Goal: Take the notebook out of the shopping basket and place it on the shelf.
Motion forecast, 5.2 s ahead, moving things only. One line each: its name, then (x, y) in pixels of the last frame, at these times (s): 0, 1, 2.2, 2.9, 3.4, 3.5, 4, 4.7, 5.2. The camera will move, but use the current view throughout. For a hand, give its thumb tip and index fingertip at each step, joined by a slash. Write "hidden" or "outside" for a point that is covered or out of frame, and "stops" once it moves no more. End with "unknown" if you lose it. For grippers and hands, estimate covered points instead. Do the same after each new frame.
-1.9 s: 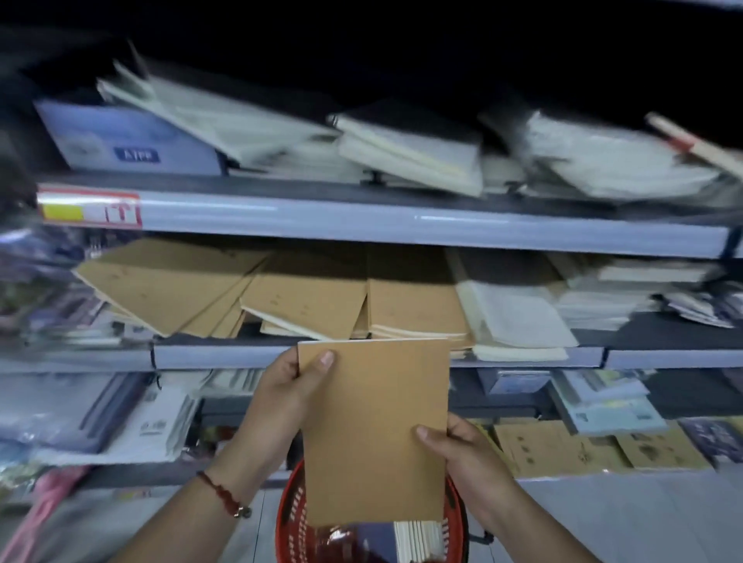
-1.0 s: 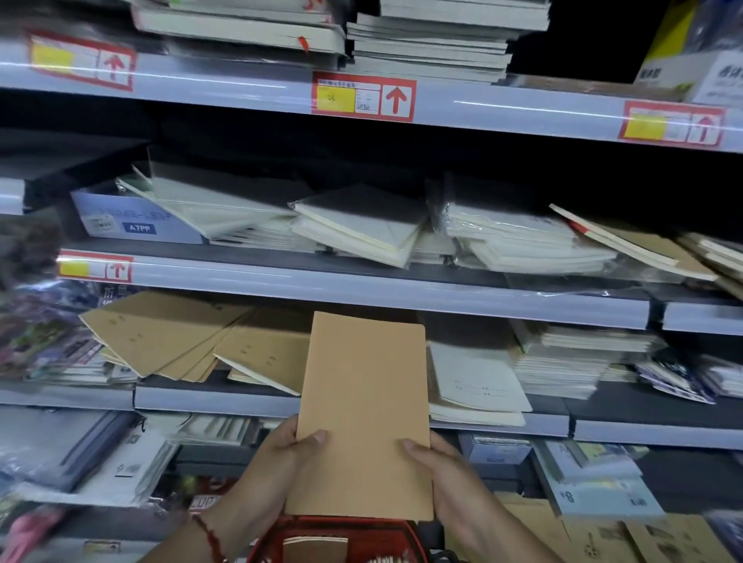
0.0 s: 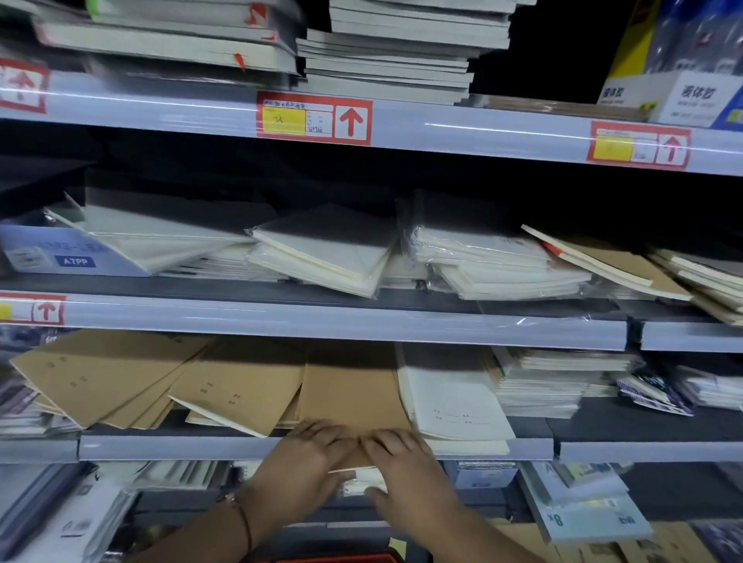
brown kraft notebook: (354, 397) (348, 394) hidden hidden hidden hidden hidden (342, 355) (342, 355)
brown kraft notebook: hidden hidden outside outside outside outside outside outside (337, 496)
left hand: (347, 484)/(354, 459) (307, 555)/(317, 502) outside outside outside outside outside (222, 505)/(237, 506) (294, 525)/(303, 508)
right hand: (365, 497)/(360, 450) (361, 474)/(345, 425) outside outside outside outside outside outside/(310, 562) (386, 479)/(380, 466)

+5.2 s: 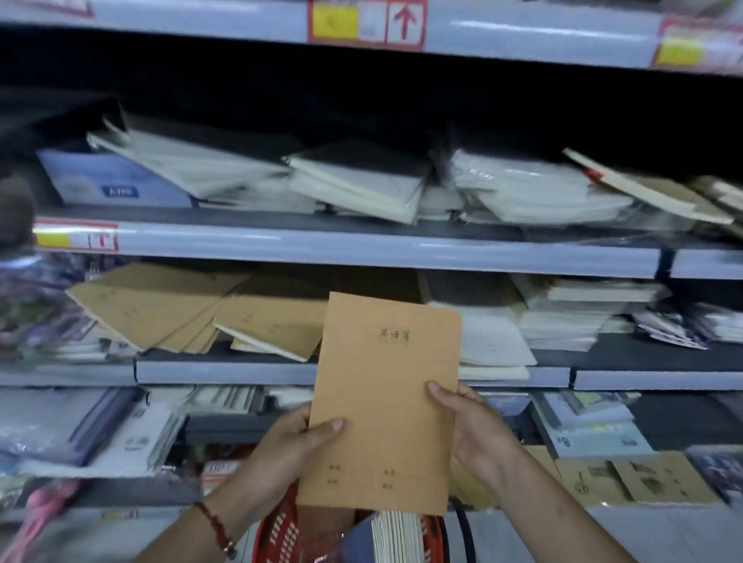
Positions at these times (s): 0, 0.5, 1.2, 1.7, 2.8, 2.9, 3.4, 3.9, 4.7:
brown kraft notebook: (381, 402) (382, 387) (386, 352) (382, 310) hidden hidden hidden hidden hidden
brown kraft notebook: (325, 522) (325, 522) (325, 522) (325, 522) (325, 522) (325, 522) (329, 510) (330, 518) (319, 505)
left hand: (346, 421)/(350, 412) (349, 389)/(350, 372) (381, 418)/(380, 404) (375, 344)/(381, 325) (288, 540)/(285, 516) (289, 538)/(286, 513) (307, 521)/(308, 498) (305, 514)/(304, 505) (304, 473)/(303, 476)
right hand: (424, 387)/(417, 379) (425, 405)/(412, 401) (394, 422)/(396, 386) (407, 350)/(393, 320) (342, 531)/(346, 501) (342, 532)/(346, 505) (334, 520)/(333, 500) (342, 506)/(336, 497) (342, 478)/(350, 466)

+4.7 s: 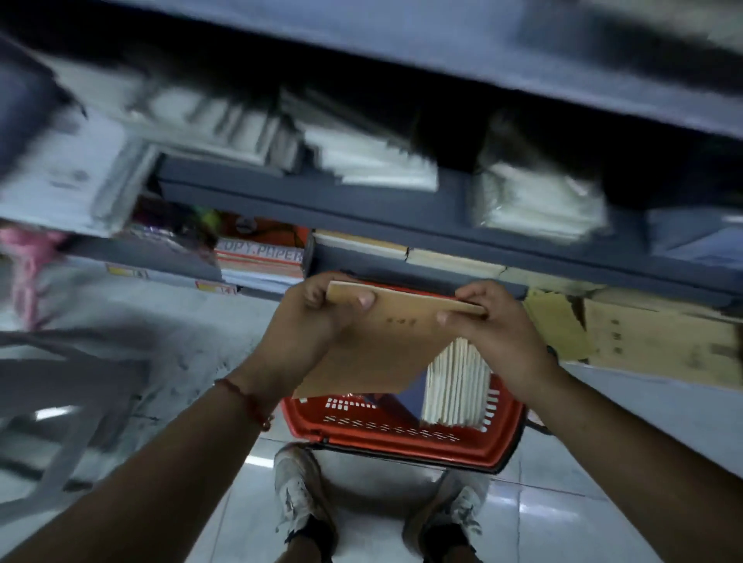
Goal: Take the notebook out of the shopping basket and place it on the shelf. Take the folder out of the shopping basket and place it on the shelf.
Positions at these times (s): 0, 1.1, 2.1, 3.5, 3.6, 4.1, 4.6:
brown kraft notebook: (383, 339) hidden hidden outside stops

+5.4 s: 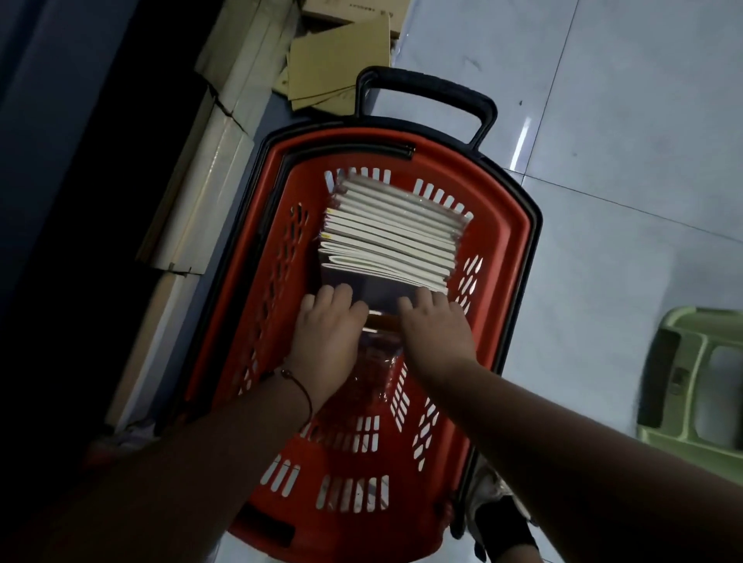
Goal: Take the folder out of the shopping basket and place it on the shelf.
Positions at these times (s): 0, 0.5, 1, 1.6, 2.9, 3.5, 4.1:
blue notebook: (377, 300) (364, 351) hidden hidden hidden hidden hidden
left hand: (342, 338)/(352, 329) (323, 323)/(324, 323) unknown

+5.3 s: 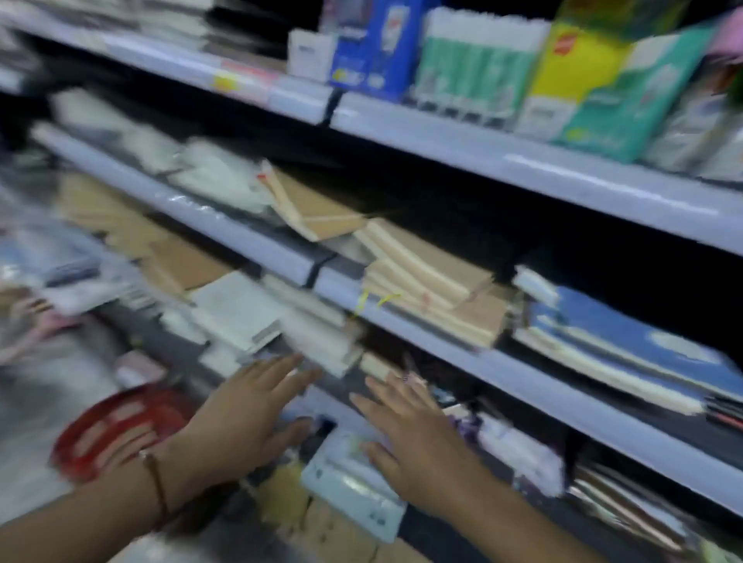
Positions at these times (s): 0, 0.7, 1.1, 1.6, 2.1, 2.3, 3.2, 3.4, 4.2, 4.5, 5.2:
white and grey-blue notebook: hidden hidden (155, 458) (155, 458) (155, 458) (155, 458) (150, 454) (146, 448) (69, 372) outside outside
left hand: (312, 419)/(313, 374) outside outside/(34, 374) (97, 352)/(125, 352) (126, 391)/(154, 398) (141, 418)/(166, 424) (161, 444)/(160, 444) (159, 439)/(157, 438) (104, 328)/(108, 343) outside outside
right hand: (358, 434)/(346, 384) (75, 463)/(91, 420) (106, 416)/(120, 387) (125, 409)/(160, 402) (90, 415)/(113, 432) (113, 428)/(124, 442) (141, 471)/(155, 474) (140, 471)/(152, 471) (27, 409)/(38, 419) outside outside

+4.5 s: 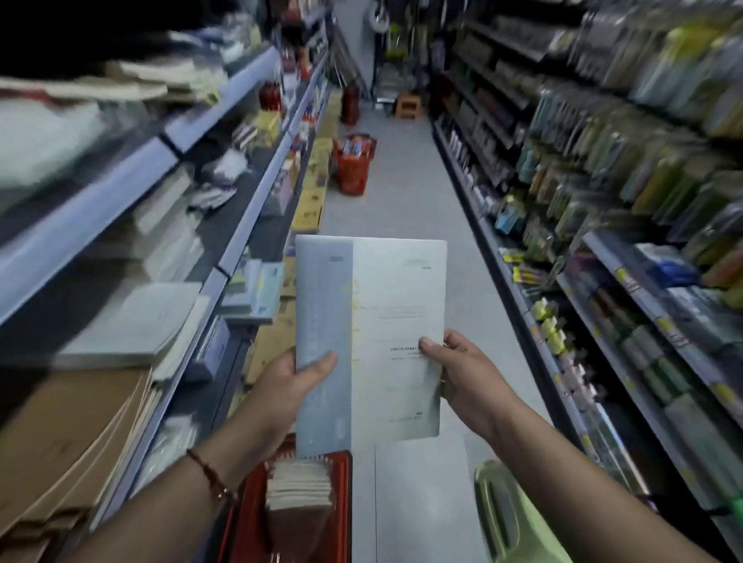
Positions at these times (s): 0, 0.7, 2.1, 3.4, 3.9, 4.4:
white and grey-blue notebook: (369, 342) (434, 157) (279, 37) (216, 22) (207, 29) (228, 25)
left hand: (335, 354)/(343, 349) (401, 148)/(404, 155) (262, 36)/(256, 35) (222, 21)/(205, 24) (215, 28)/(186, 25) (275, 149)/(243, 161)
right hand: (420, 344)/(415, 341) (501, 167)/(479, 144) (299, 30)/(289, 25) (227, 30)/(204, 24) (218, 38)/(210, 42) (272, 127)/(250, 124)

